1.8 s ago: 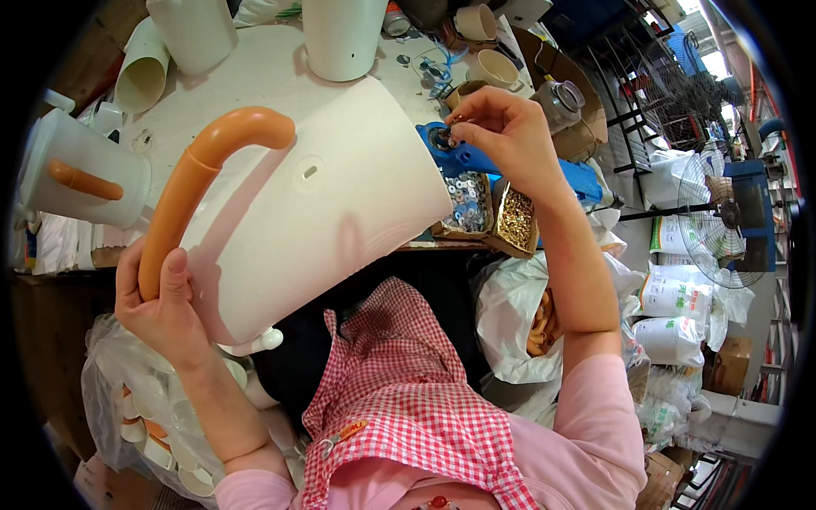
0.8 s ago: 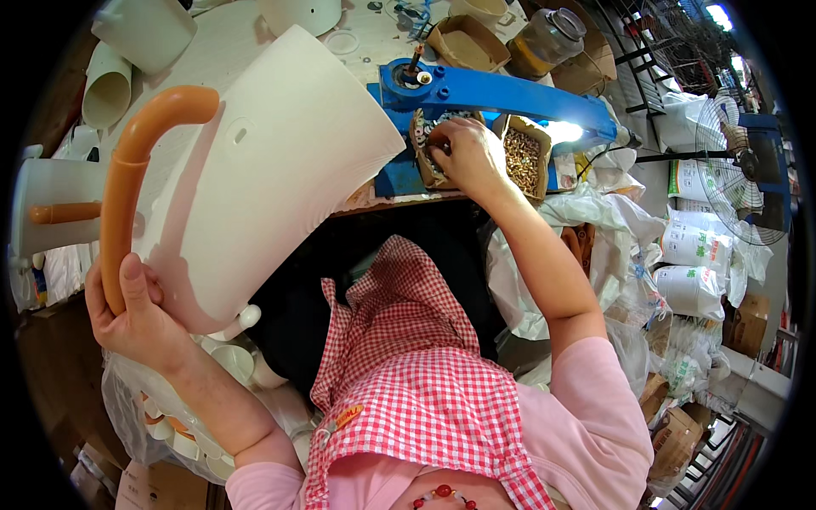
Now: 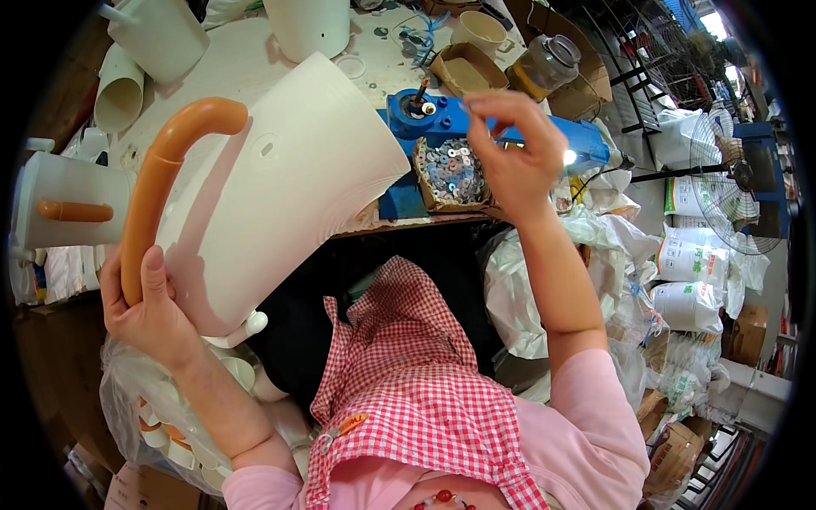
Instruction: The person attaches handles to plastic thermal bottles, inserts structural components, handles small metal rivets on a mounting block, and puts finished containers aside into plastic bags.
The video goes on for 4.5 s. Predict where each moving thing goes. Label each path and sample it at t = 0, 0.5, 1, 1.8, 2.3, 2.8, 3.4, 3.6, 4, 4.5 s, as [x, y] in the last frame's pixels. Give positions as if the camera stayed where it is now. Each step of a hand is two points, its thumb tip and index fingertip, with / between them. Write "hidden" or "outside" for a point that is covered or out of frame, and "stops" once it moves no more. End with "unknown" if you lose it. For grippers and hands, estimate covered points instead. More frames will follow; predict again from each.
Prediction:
white thermal bottle with orange handle: [281, 194] [288, 196] [351, 136] [356, 136] [314, 143] [301, 139] [295, 139] [289, 139] [278, 136] [280, 145]
small metal washer: [467, 105] [425, 81] hidden hidden hidden hidden hidden hidden hidden hidden
left hand: [150, 242]/[137, 240] [153, 234]/[140, 230] [267, 99]/[231, 83] [377, 44]/[337, 39] [401, 44]/[373, 43] [393, 53]/[369, 53] [396, 53]/[365, 56] [401, 55]/[373, 52] [396, 64]/[366, 59] [398, 74]/[361, 63]
right hand: [474, 114]/[474, 106] [440, 93]/[442, 89] [476, 109]/[451, 93] [468, 99]/[446, 96] [452, 92]/[428, 85] [446, 90]/[425, 86] [444, 89]/[425, 84] [444, 89]/[426, 86] [442, 91]/[425, 96] [439, 91]/[426, 97]

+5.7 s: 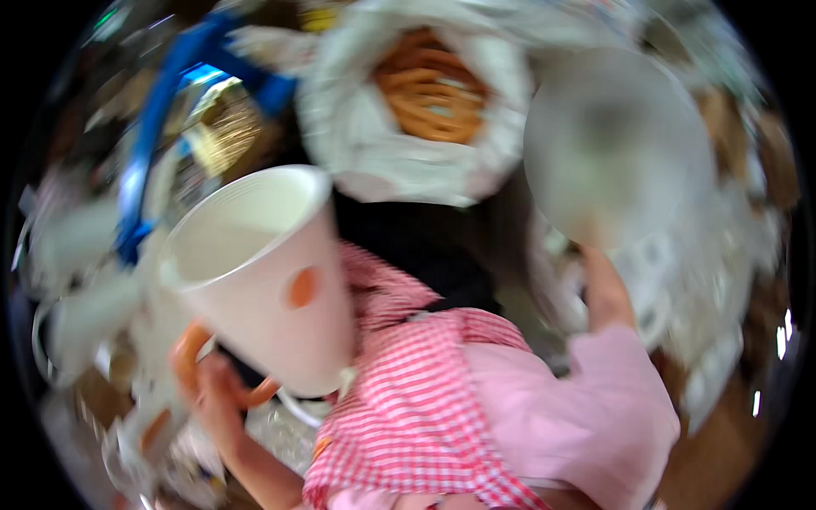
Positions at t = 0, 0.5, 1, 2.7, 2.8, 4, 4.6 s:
white thermal bottle with orange handle: [274, 287] [342, 265] [323, 272] [151, 386] stops
white thermal bottle shell: [92, 312] [92, 312] [92, 312] [92, 312] [92, 312] [311, 312] [319, 308]
white round bottle base: hidden [653, 81] [389, 138] [185, 354] stops
left hand: [211, 355]/[195, 327] [285, 364]/[263, 316] [303, 376]/[281, 352] [119, 340]/[99, 340] [96, 333]/[77, 340] [237, 378]/[239, 365] [233, 367]/[234, 353]
right hand: [577, 230]/[583, 226] [658, 121]/[660, 114] [342, 259]/[293, 196] [314, 192]/[313, 200] [310, 201]/[309, 209] [279, 128]/[280, 123] [270, 115]/[264, 109]

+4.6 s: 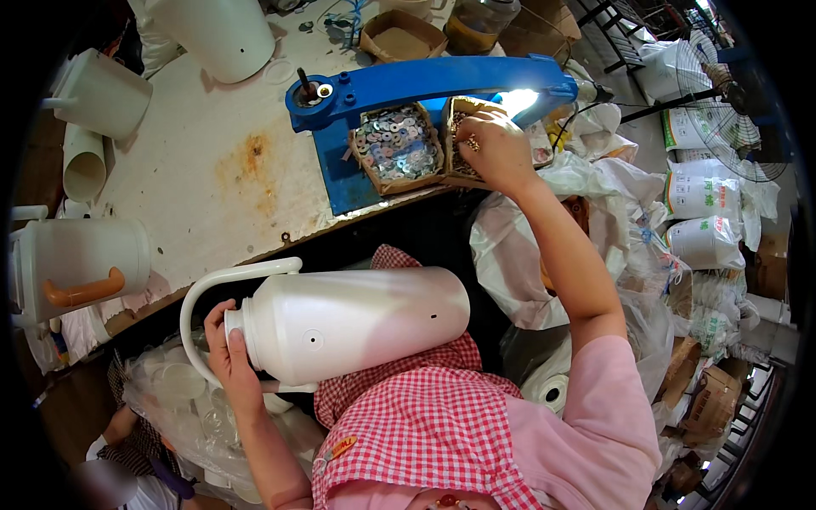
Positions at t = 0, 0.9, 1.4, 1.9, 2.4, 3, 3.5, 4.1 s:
white thermal bottle shell: [354, 321] [360, 315] [360, 317] [359, 317] [360, 310] [230, 306] [313, 122] [398, 102]
small brass rivet: [459, 133] [328, 74] [331, 61] [331, 61] hidden hidden hidden hidden
small metal washer: hidden hidden hidden [388, 152] [311, 62] hidden hidden hidden
left hand: [232, 329]/[238, 311] [243, 327]/[253, 318] [240, 326]/[248, 327] [241, 325]/[248, 323] [241, 320]/[243, 317] [126, 417]/[127, 396] [121, 197]/[141, 181] [212, 117]/[231, 118]
right hand: [463, 143]/[463, 132] [315, 64]/[315, 60] [384, 148]/[381, 143] [396, 152]/[390, 145] [332, 71]/[331, 67] [298, 242]/[285, 208] [432, 63]/[437, 47] [530, 74]/[526, 56]

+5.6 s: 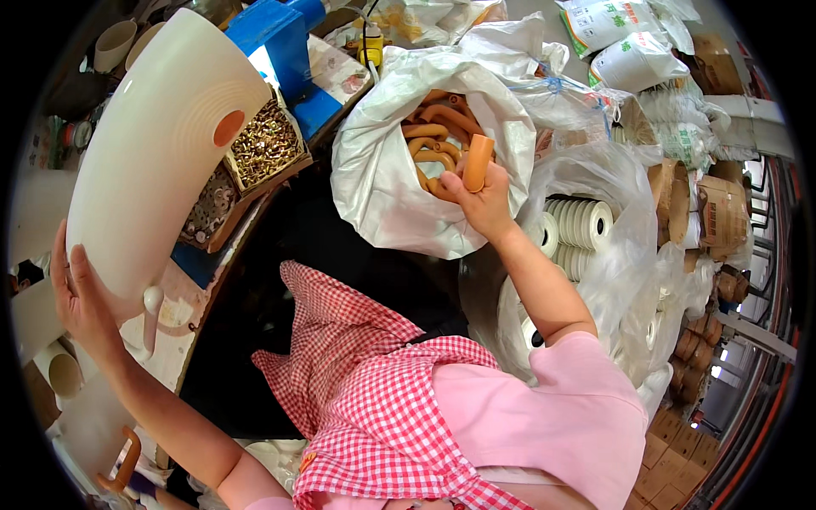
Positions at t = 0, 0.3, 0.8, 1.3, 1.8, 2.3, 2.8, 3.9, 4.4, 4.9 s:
white thermal bottle shell: [159, 153] [159, 155] [120, 226] [136, 228] [120, 236] [115, 245] [109, 237] [133, 367] [163, 385] [162, 393]
orange curved handle: [474, 163] [424, 128] [59, 200] [82, 191] [62, 200] [65, 210] [64, 191] [68, 400] [118, 404] [124, 415]
small brass rivet: hidden hidden hidden hidden hidden hidden hidden hidden [81, 253] [71, 290]
left hand: [73, 245]/[68, 224] [85, 240]/[70, 217] [102, 234]/[75, 222] [106, 219]/[81, 204] [105, 229]/[83, 214] [105, 233]/[80, 218] [101, 242]/[71, 231] [84, 433]/[82, 431] [133, 443]/[127, 445] [139, 448]/[131, 451]
right hand: [446, 172]/[458, 178] [421, 147]/[424, 135] [49, 247]/[73, 214] [62, 201]/[78, 191] [76, 228]/[80, 188] [78, 234]/[80, 196] unknown

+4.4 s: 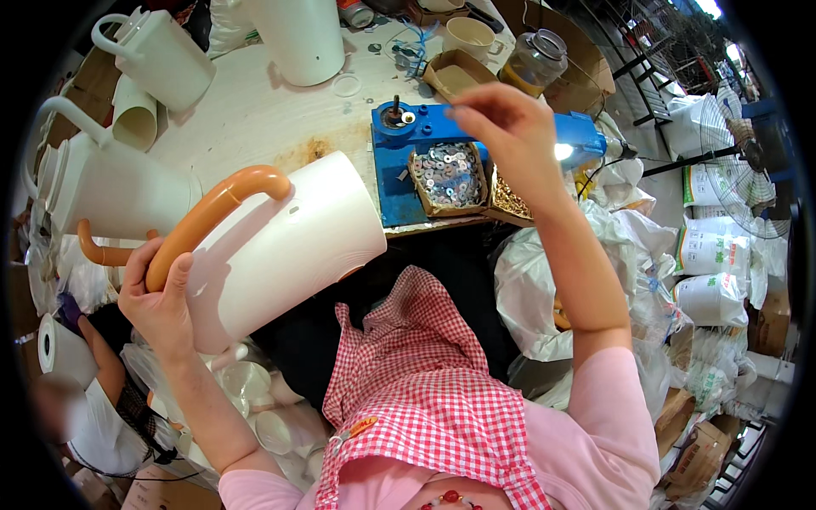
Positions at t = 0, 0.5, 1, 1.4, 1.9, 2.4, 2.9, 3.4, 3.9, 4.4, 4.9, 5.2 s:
white thermal bottle shell: [281, 249] [290, 253] [289, 255] [284, 253] [288, 249] [285, 246] [316, 171] [359, 130] [361, 145] [372, 145] stops
orange curved handle: [210, 210] [215, 224] [218, 217] [204, 227] [212, 218] [209, 220] [232, 110] [300, 67] [355, 57] [362, 70] [366, 76] [364, 80]
small brass rivet: [450, 112] [394, 105] [394, 94] [394, 94] [394, 94] hidden hidden hidden hidden hidden hidden hidden
small metal washer: hidden hidden hidden hidden [453, 153] [402, 94] hidden hidden hidden hidden hidden hidden
left hand: [182, 252]/[166, 245] [194, 264]/[172, 255] [191, 260]/[169, 251] [181, 264]/[164, 254] [186, 264]/[163, 252] [186, 264]/[164, 255] [190, 160]/[167, 160] [263, 96]/[238, 93] [369, 67]/[329, 65] [397, 79]/[359, 80] [387, 96]/[351, 81] [386, 99]/[351, 85]
right hand: [456, 117]/[455, 112] [409, 94]/[406, 87] [440, 184]/[438, 177] [437, 181]/[438, 179] [459, 156]/[458, 150] [424, 105]/[418, 101] [407, 147]/[389, 133] [452, 122]/[432, 108] [442, 118]/[422, 114] [432, 116]/[409, 115] stops

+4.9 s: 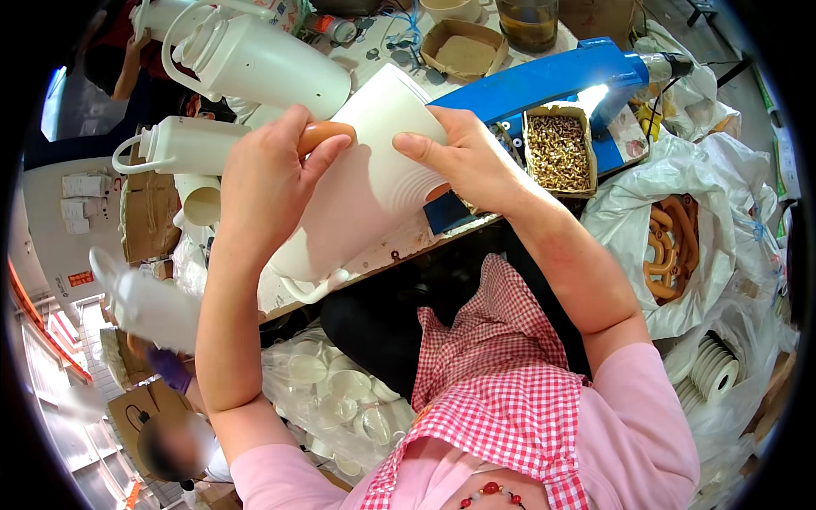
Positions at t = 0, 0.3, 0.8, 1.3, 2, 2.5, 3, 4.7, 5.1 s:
white thermal bottle shell: [354, 185] [356, 186] [362, 166] [390, 305] [539, 328] [520, 344] [455, 410] [178, 333] [181, 297]
orange curved handle: [316, 134] [319, 136] [298, 138] [277, 337] [502, 332] [458, 360] [438, 410] [208, 328] [191, 308]
white round bottle base: hidden hidden hidden hidden [719, 363] [741, 338] [573, 287] [243, 308] [244, 287]
left hand: [344, 140]/[308, 144] [346, 143]/[313, 145] [318, 142]/[296, 146] [298, 320]/[300, 315] [481, 354]/[481, 327] [453, 382]/[444, 365] [444, 414]/[431, 393] [234, 322]/[230, 320] [235, 251]/[218, 231]
right hand: [395, 136]/[388, 136] [396, 140]/[389, 139] [395, 157]/[402, 143] [711, 294]/[713, 294] [704, 367]/[722, 370] [736, 345]/[757, 342] [589, 356]/[593, 293] [532, 198]/[507, 232] [521, 239]/[508, 256]

